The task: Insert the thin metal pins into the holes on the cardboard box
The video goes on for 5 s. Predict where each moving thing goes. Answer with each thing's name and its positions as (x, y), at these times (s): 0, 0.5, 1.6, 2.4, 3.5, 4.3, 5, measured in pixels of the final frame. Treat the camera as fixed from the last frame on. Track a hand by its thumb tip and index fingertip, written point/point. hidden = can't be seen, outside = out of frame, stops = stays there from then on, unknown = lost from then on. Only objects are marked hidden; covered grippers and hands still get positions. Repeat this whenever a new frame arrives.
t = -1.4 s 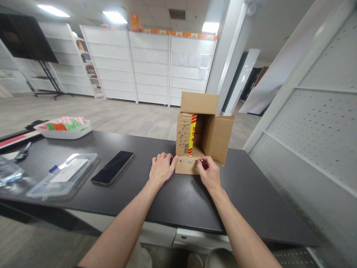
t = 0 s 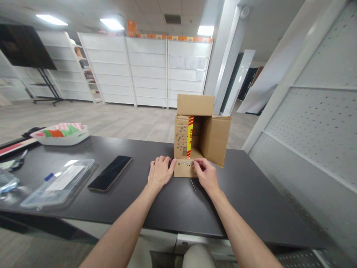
thin metal pin: (193, 185) (193, 185) (193, 185) hidden (189, 182) (199, 163) (198, 163)
right hand: (195, 163)/(194, 163) (196, 163)/(195, 163) (197, 166)/(195, 166) (194, 186)/(194, 186) (195, 176)/(195, 177) (203, 165)/(202, 164) (202, 164)/(201, 163)

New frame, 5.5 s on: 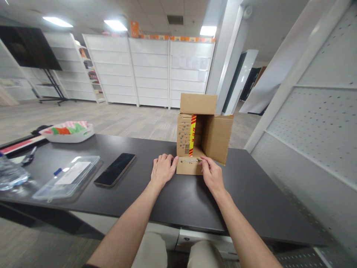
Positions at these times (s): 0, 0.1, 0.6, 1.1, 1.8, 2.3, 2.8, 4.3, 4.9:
right hand: (204, 161)/(200, 158) (204, 161)/(199, 158) (202, 162)/(200, 162) (202, 163)/(199, 163) (201, 164)/(197, 163) (200, 165)/(196, 162) (203, 164)/(200, 161) (188, 164)/(185, 161) (186, 163)/(185, 161)

